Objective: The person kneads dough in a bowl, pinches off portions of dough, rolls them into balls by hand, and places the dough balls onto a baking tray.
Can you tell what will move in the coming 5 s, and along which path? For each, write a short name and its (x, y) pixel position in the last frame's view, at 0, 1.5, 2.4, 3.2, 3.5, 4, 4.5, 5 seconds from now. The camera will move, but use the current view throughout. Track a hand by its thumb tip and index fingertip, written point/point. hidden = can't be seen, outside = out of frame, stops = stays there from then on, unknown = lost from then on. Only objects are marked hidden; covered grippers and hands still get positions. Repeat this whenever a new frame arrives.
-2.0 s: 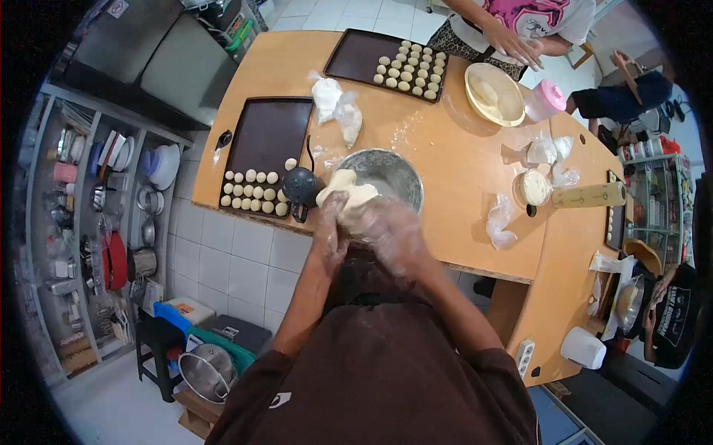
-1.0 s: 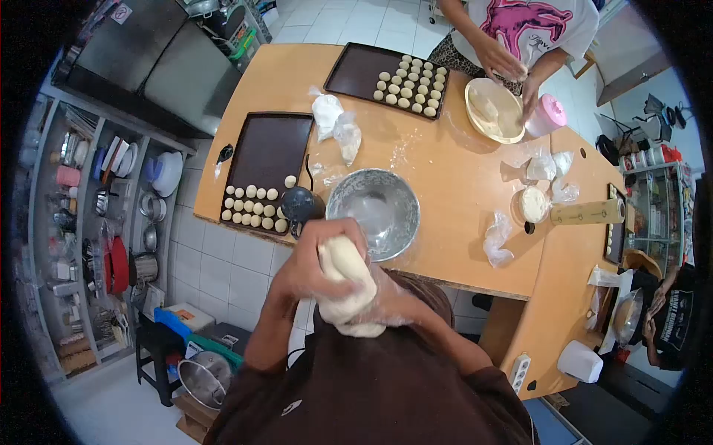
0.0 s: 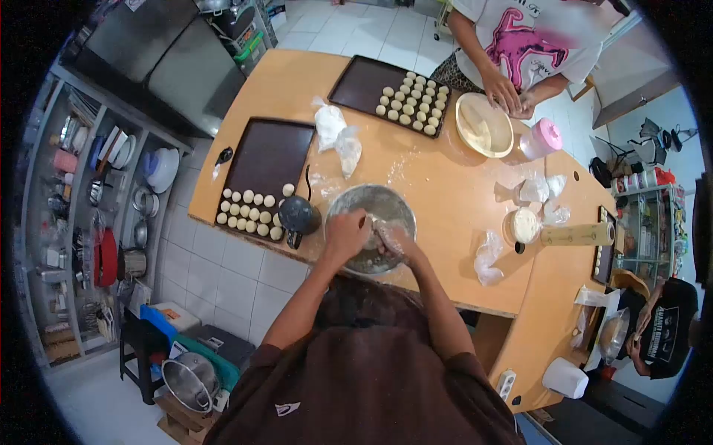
large lump of dough: (372, 236) (377, 227) (367, 230) (365, 240) (364, 247) (361, 225) (369, 223) (372, 222)
left hand: (367, 218)/(360, 223) (365, 215)/(362, 209) (336, 260)/(336, 242) (332, 263)/(333, 242) (347, 264)/(342, 241) (347, 247)/(346, 233) (361, 223)/(358, 218) (361, 217)/(357, 212)
right hand: (376, 218)/(377, 241) (358, 235)/(364, 221) (355, 246)/(367, 224) (369, 233)/(371, 221) (347, 252)/(352, 245) (358, 232)/(366, 227) (379, 205)/(383, 213) (376, 211)/(382, 216)

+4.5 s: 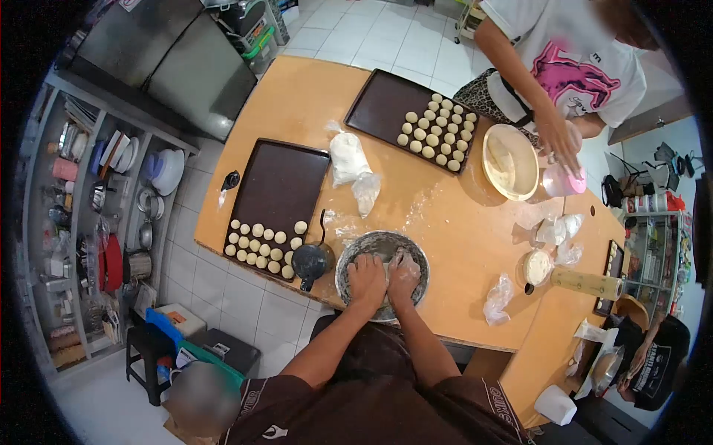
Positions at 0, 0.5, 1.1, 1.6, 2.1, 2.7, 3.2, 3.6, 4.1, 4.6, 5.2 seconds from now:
large lump of dough: (385, 270) (388, 267) (381, 285) (379, 281) (383, 278) (389, 280) (376, 274) stops
left hand: (377, 269)/(374, 263) (376, 261)/(373, 255) (382, 263)/(380, 281) (386, 267)/(378, 277) (388, 256)/(378, 269) (382, 265)/(384, 272) (388, 282)/(388, 264) (393, 290)/(391, 266) (393, 285)/(386, 260) (392, 286)/(397, 266) (388, 277)/(385, 256)
right hand: (397, 253)/(400, 259) (393, 257)/(398, 261) (393, 263)/(393, 284) (395, 261)/(385, 278) (390, 251)/(386, 275) (386, 288)/(400, 272) (380, 294)/(385, 283) (383, 294)/(388, 281) (375, 304)/(383, 278) (382, 301)/(391, 283) (379, 306)/(382, 285)

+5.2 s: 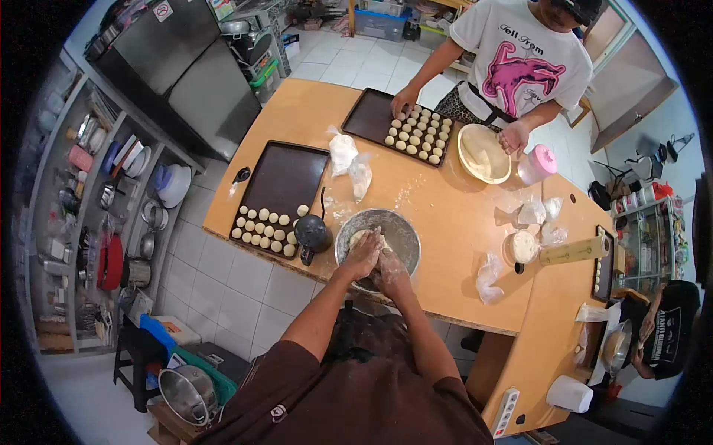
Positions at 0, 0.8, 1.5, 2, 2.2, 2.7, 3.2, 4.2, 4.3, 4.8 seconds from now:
small piece of dough: hidden hidden hidden hidden hidden hidden hidden (399, 268) (396, 272) (444, 278)
right hand: (373, 273)/(375, 250) (376, 274)/(376, 253) (377, 273)/(378, 256) (380, 282)/(375, 267) (380, 282)/(376, 266) (378, 273)/(376, 256) (384, 288)/(372, 273) (396, 266)/(400, 259) (395, 269)/(399, 260) (453, 269)/(426, 277)

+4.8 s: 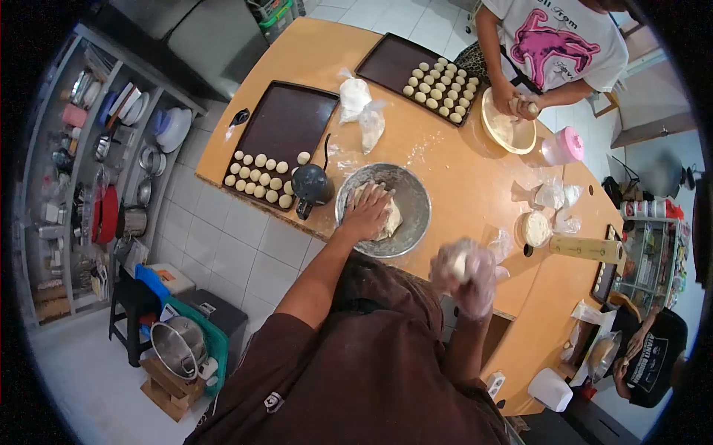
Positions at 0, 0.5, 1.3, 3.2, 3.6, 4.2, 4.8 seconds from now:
large lump of dough: (378, 214) (375, 211) (362, 205) stops
small piece of dough: (460, 266) hidden hidden hidden hidden hidden (267, 190)
left hand: (387, 214)/(391, 191) (387, 218)/(390, 191) (324, 146)/(359, 135) (222, 165)/(262, 151) (281, 186)/(298, 168) (247, 166)/(264, 176) (260, 189)/(275, 188)
right hand: (473, 257)/(440, 260) (437, 213)/(418, 217) (307, 193)/(327, 145) (222, 221)/(245, 187) (247, 183)/(275, 156) (248, 203)/(249, 181) (267, 205)/(274, 184)

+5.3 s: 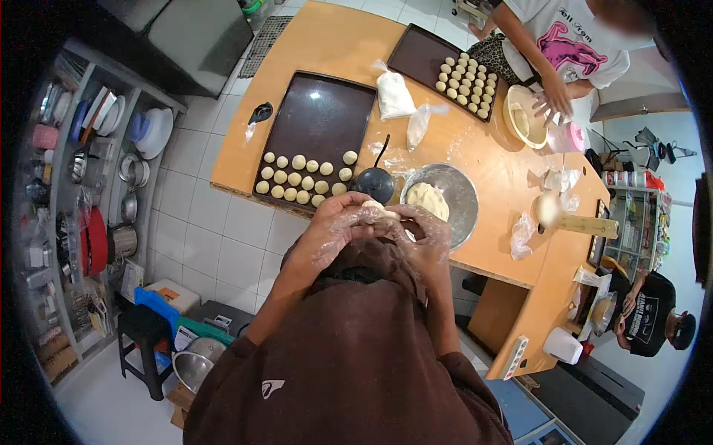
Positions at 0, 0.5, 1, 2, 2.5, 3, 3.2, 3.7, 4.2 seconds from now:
small piece of dough: (380, 211) (384, 215) (377, 215) (352, 206) hidden hidden hidden hidden hidden
left hand: (365, 208)/(371, 202) (372, 208)/(373, 199) (388, 214)/(379, 214) (363, 189)/(375, 190) (310, 168)/(311, 204) (329, 167)/(368, 162) (332, 170)/(370, 160) (350, 181)/(388, 172) (334, 172)/(370, 157)
right hand: (389, 223)/(392, 210) (419, 210)/(405, 203) (388, 227)/(387, 219) (482, 217)/(475, 223) (442, 204)/(454, 205) (342, 187)/(351, 135) (303, 238)/(300, 168) (327, 222)/(351, 149) (306, 273)/(309, 197)

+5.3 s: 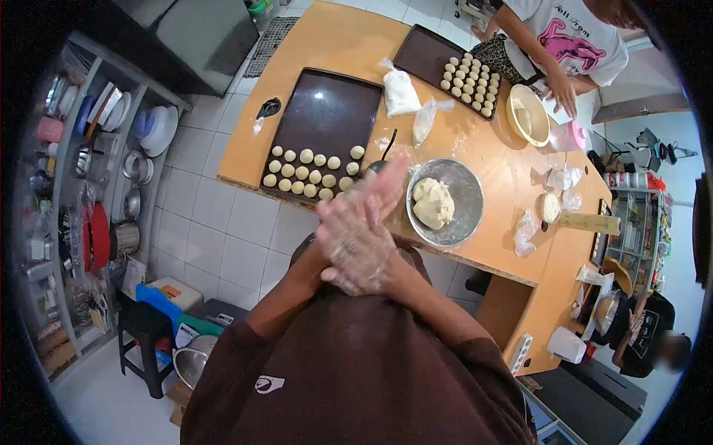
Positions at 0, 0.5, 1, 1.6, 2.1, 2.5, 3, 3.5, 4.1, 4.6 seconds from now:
left hand: (363, 181)/(393, 159) (355, 185)/(390, 169) (348, 156)/(379, 140) (333, 147)/(366, 138) (320, 150)/(377, 141) (307, 151)/(375, 146) (319, 154)/(367, 137) (336, 149)/(378, 135) (338, 158)/(371, 144) (326, 161)/(383, 161)
right hand: (322, 242)/(316, 189) (334, 217)/(342, 162) (325, 250)/(322, 187) (337, 212)/(325, 166) (320, 226)/(305, 176) (300, 206)/(295, 153) (331, 220)/(315, 177) (300, 244)/(275, 200) (326, 228)/(311, 190) (326, 172)/(358, 143)

